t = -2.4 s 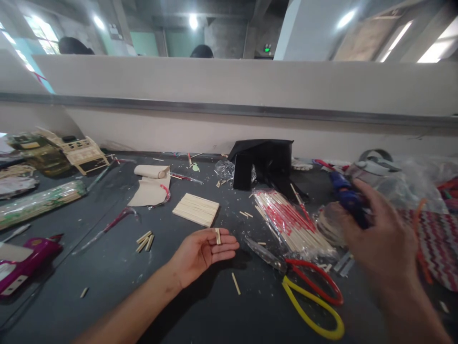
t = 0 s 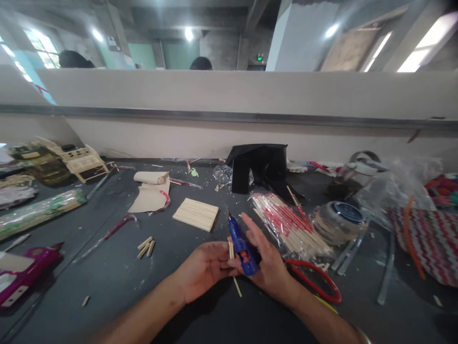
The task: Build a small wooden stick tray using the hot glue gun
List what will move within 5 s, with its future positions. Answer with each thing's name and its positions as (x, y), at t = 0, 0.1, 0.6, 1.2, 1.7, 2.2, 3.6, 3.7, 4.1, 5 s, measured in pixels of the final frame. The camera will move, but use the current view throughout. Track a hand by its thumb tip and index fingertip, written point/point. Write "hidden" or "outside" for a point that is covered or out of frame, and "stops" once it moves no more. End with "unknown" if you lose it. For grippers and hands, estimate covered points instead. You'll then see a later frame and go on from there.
small bundle of short wooden sticks: (231, 249) (231, 250) (229, 249) (229, 247) (229, 247) (230, 250) (220, 239) stops
left hand: (231, 247)/(236, 253) (230, 245)/(236, 252) (230, 244)/(236, 246) (232, 247)/(236, 243) (233, 249)/(234, 250) (233, 250)/(235, 255) (228, 247)/(228, 242) stops
right hand: (237, 258)/(244, 215) (235, 260)/(245, 216) (240, 255)/(250, 213) (238, 254)/(254, 210) (234, 257)/(246, 214) (239, 256)/(246, 215) (242, 249)/(243, 225) stops

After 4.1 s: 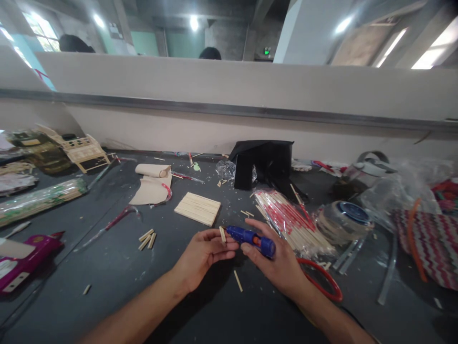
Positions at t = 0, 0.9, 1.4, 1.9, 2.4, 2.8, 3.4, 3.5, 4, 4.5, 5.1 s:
left hand: (233, 243)/(231, 238) (233, 242)/(231, 239) (231, 244)/(232, 240) (226, 238)/(233, 237) (226, 240)/(231, 237) (225, 240)/(230, 238) (225, 241)/(230, 237) (225, 240)/(230, 237) (223, 240)/(227, 236) stops

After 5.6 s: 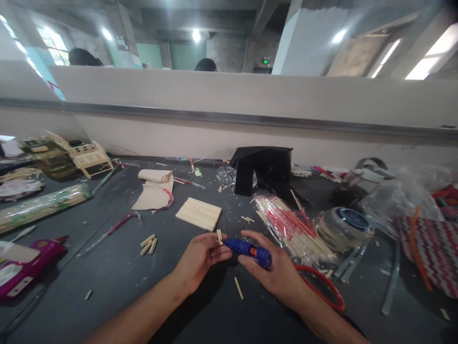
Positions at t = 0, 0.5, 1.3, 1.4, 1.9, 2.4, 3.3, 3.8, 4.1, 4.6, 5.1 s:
blue hot glue gun: (248, 250) (248, 251) (288, 226) (331, 208) (348, 209) (353, 213) (365, 223) stops
single short wooden stick: (238, 288) (238, 288) (238, 288) (238, 288) (238, 288) (238, 288) (238, 288) (236, 231) (225, 238) stops
right hand: (243, 256)/(241, 234) (242, 258)/(241, 236) (274, 232)/(294, 199) (300, 214)/(332, 185) (327, 212)/(355, 189) unknown

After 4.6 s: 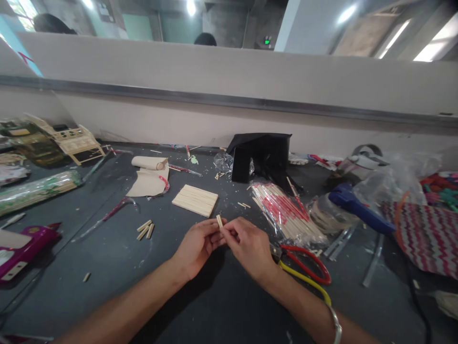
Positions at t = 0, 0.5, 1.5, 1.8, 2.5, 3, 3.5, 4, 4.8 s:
small bundle of short wooden sticks: (219, 222) (220, 223) (226, 229) stops
left hand: (221, 226)/(227, 222) (223, 227)/(227, 223) (229, 231)/(235, 230) (230, 232)/(236, 230) (232, 232)/(236, 235) (233, 231)/(236, 234) (230, 228)/(236, 231) (228, 225)/(238, 229) (229, 227)/(233, 231)
right hand: (224, 229)/(227, 236) (224, 230)/(227, 236) (226, 243)/(223, 219) (227, 242)/(222, 222) (226, 240)/(223, 228) (223, 242)/(222, 227) (227, 238)/(222, 223) (225, 240)/(224, 218) (221, 243)/(223, 215)

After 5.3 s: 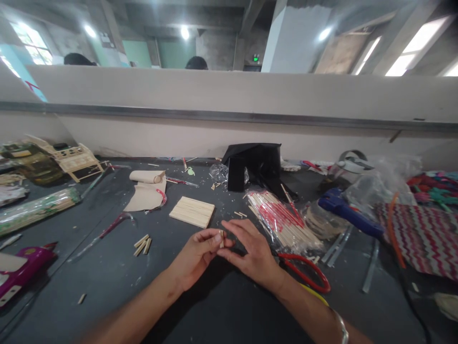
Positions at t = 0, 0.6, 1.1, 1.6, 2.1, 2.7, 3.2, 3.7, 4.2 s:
left hand: (223, 237)/(224, 236) (226, 239)/(230, 243) (223, 237)/(230, 242) (220, 235)/(225, 233) (221, 235)/(225, 232) (223, 237)/(229, 242) (224, 236)/(233, 242) (224, 236)/(227, 239) (223, 235)/(230, 242)
right hand: (222, 250)/(221, 223) (220, 252)/(219, 234) (221, 253)/(219, 230) (220, 248)/(219, 224) (221, 247)/(221, 226) (218, 251)/(217, 232) (221, 249)/(219, 230) stops

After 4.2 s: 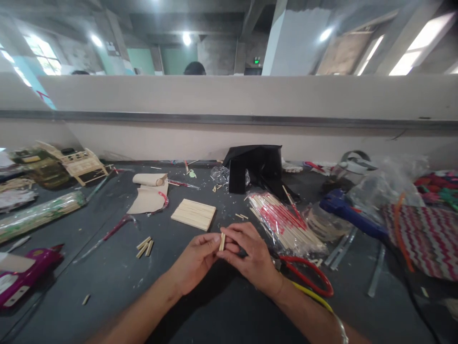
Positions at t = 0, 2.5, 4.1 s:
blue hot glue gun: (347, 210) (347, 210) (349, 198)
small bundle of short wooden sticks: (222, 242) (177, 234) (177, 234)
wooden stick tray: (193, 214) (223, 245) (233, 232)
left hand: (223, 237)/(230, 243) (193, 244)/(210, 208) (211, 241)/(215, 217)
right hand: (221, 251)/(220, 229) (249, 221)/(229, 234) (339, 204)/(339, 196)

